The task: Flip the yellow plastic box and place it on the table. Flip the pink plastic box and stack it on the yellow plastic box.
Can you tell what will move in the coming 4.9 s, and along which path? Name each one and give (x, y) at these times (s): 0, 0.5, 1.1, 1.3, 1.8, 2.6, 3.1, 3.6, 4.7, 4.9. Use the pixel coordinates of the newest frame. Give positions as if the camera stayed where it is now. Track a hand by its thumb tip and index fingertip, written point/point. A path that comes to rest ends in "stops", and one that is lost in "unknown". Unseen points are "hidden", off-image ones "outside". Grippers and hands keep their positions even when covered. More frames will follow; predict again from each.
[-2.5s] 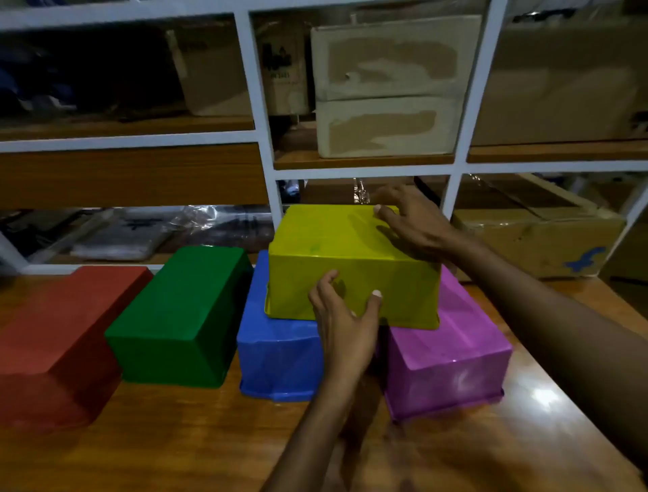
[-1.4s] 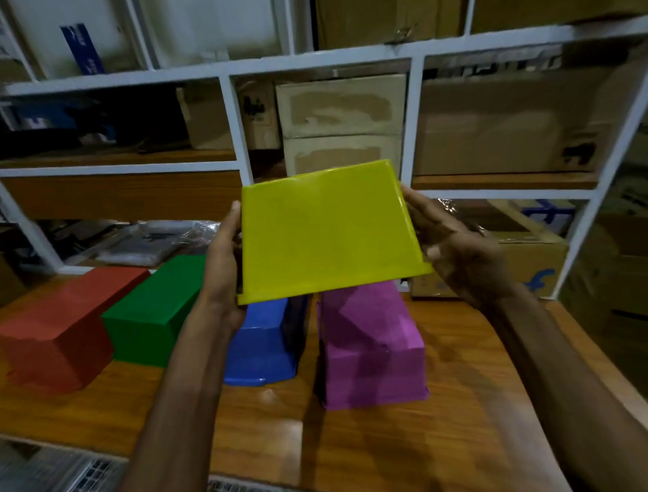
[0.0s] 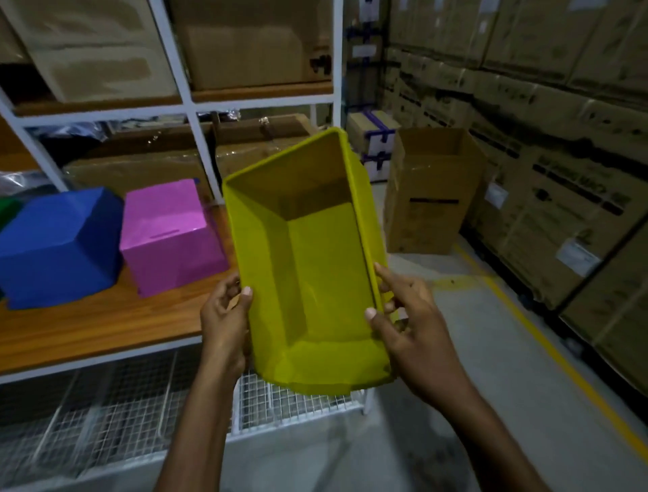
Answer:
yellow plastic box: (309, 266) (321, 285) (309, 203) stops
pink plastic box: (172, 236) (172, 236) (172, 236) (172, 236) (172, 236) (172, 236) (172, 236) (160, 227) (145, 233) (139, 227)
left hand: (251, 290)/(248, 273) (260, 258)/(262, 254) (264, 203)/(259, 193) (269, 199)/(268, 195) (274, 201)/(275, 195) (225, 195)/(220, 189) (146, 229)/(132, 221) (119, 240)/(122, 241) (87, 235)/(95, 227) (88, 237)/(90, 231)
right hand: (373, 310)/(377, 261) (374, 272)/(367, 265) (351, 199)/(349, 194) (350, 191)/(348, 186) (347, 199)/(342, 196) (277, 192)/(280, 178) (211, 223)/(216, 212) (192, 256)/(198, 225) (183, 231)/(186, 210) (164, 235)/(158, 200)

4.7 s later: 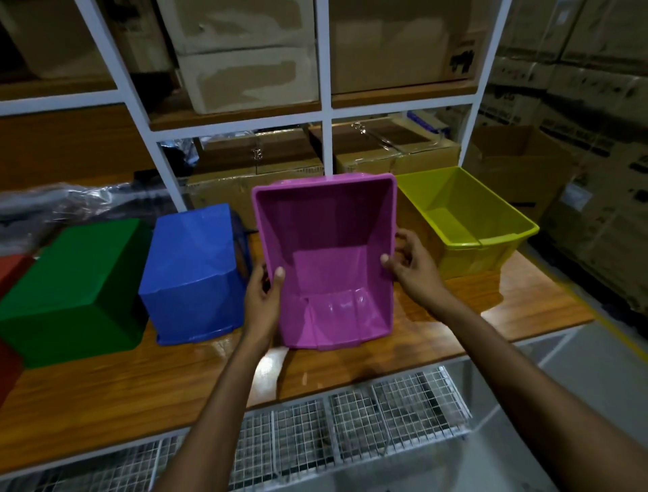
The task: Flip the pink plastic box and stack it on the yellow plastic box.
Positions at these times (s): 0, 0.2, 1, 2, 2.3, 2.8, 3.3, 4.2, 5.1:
pink plastic box: (326, 261) (318, 254) (354, 282) (480, 140) (482, 155) (469, 188) (464, 198) (495, 119) (515, 134)
left hand: (281, 267)/(279, 256) (270, 268)/(262, 260) (287, 237)/(291, 241) (436, 159)/(436, 138) (444, 160)/(449, 152) (432, 182)/(446, 175) (434, 199)/(444, 192) (487, 96)/(474, 103) (533, 70)/(540, 60)
right hand: (385, 260)/(388, 236) (376, 267)/(374, 226) (407, 236)/(407, 236) (562, 152)/(550, 128) (552, 153)/(544, 138) (524, 175)/(523, 168) (515, 192)/(511, 186) (540, 134)/(539, 125) (574, 74)/(562, 56)

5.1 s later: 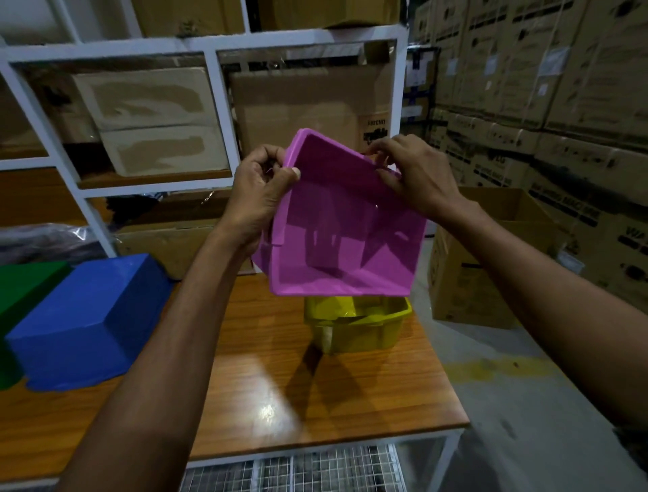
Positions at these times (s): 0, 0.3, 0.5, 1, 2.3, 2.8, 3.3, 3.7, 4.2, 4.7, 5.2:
pink plastic box: (342, 218) (337, 207) (347, 187) (363, 153) (355, 236) (349, 249) (349, 251) (352, 259) (351, 266) (353, 270) (348, 263)
left hand: (297, 169)/(291, 163) (295, 150)/(291, 142) (293, 113)/(269, 100) (301, 164)/(275, 149) (303, 211)/(305, 210) (302, 232)/(300, 228) (301, 245)/(303, 236) (301, 242)/(302, 235) (303, 258)/(301, 251) (305, 261)/(305, 257) (294, 249)/(288, 236)
right hand: (379, 168)/(371, 151) (381, 164)/(376, 148) (400, 162)/(400, 148) (412, 173)/(423, 163) (398, 198)/(402, 198) (389, 223)/(387, 218) (389, 237)/(381, 229) (393, 238)/(384, 234) (392, 251)/(384, 247) (391, 257)/(387, 250) (385, 243)/(382, 231)

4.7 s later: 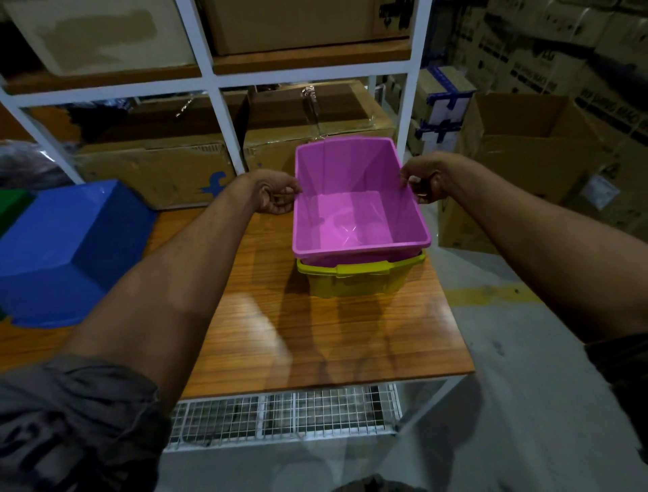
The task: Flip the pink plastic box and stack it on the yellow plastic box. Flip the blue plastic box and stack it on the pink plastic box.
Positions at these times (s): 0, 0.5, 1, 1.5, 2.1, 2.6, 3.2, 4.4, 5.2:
pink plastic box: (357, 203) (332, 201) stops
blue plastic box: (69, 252) (69, 252) (69, 252) (69, 252) (69, 252) (69, 252) (61, 252) (22, 232) (55, 277)
left hand: (299, 193)/(298, 188) (281, 180)/(272, 163) (216, 323)/(200, 282) (60, 483)/(24, 439) outside outside outside outside outside
right hand: (405, 189)/(401, 180) (401, 172)/(398, 155) (318, 319)/(308, 287) (173, 450)/(145, 422) outside (26, 326)/(36, 286) (19, 316)/(56, 281) outside outside/(3, 259)

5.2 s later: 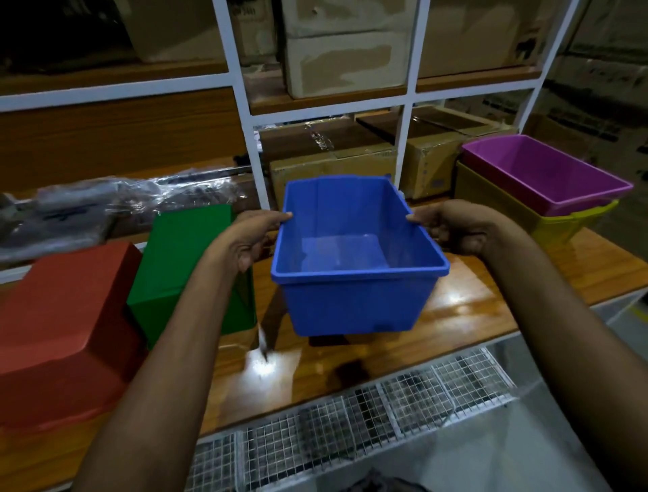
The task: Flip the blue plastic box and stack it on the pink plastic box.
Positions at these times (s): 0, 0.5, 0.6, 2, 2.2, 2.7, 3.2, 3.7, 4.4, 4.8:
blue plastic box: (354, 256) (379, 247) (403, 241) outside outside outside (577, 95) (534, 142) (520, 173) (524, 166)
left hand: (292, 217)/(293, 220) (319, 243)/(319, 225) (339, 253)/(336, 230) outside outside outside (612, 79)/(605, 70) (551, 122)/(558, 119) (527, 163)/(516, 166) (532, 146)/(525, 149)
right hand: (400, 221)/(402, 221) (449, 266)/(444, 238) (473, 279)/(474, 244) outside outside outside outside (625, 121)/(609, 113) (594, 159)/(584, 154) (600, 147)/(594, 146)

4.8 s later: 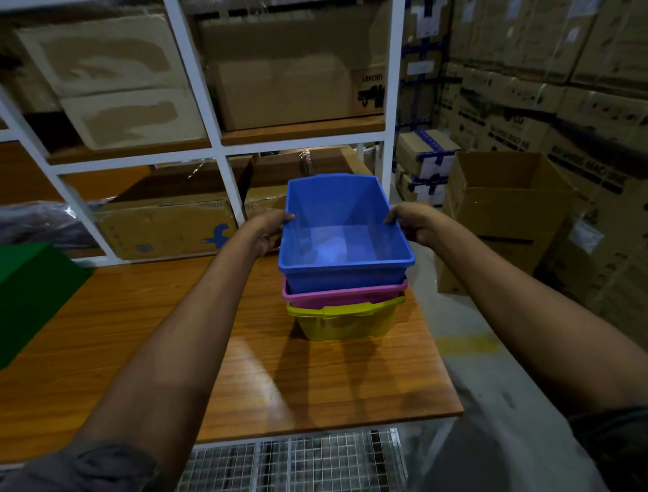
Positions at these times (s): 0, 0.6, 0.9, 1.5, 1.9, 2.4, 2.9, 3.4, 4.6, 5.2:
blue plastic box: (342, 233) (362, 108) (364, 102) (360, 143) (334, 149) (307, 92) (319, 125) (338, 218) (338, 239) (338, 239)
left hand: (293, 218)/(295, 220) (250, 115)/(273, 137) (286, 135)/(273, 148) (266, 129)/(254, 118) (238, 120)/(213, 102) (267, 160)/(257, 152) (249, 134)/(242, 118) (282, 195)/(284, 196) (287, 230)/(278, 215) (222, 385)/(198, 357)
right hand: (389, 226)/(385, 223) (419, 152)/(413, 133) (407, 158)/(408, 140) (393, 102)/(398, 41) (402, 95)/(402, 84) (416, 103)/(421, 88) (397, 133)/(395, 113) (387, 192)/(381, 194) (378, 218)/(380, 203) (291, 366)/(293, 344)

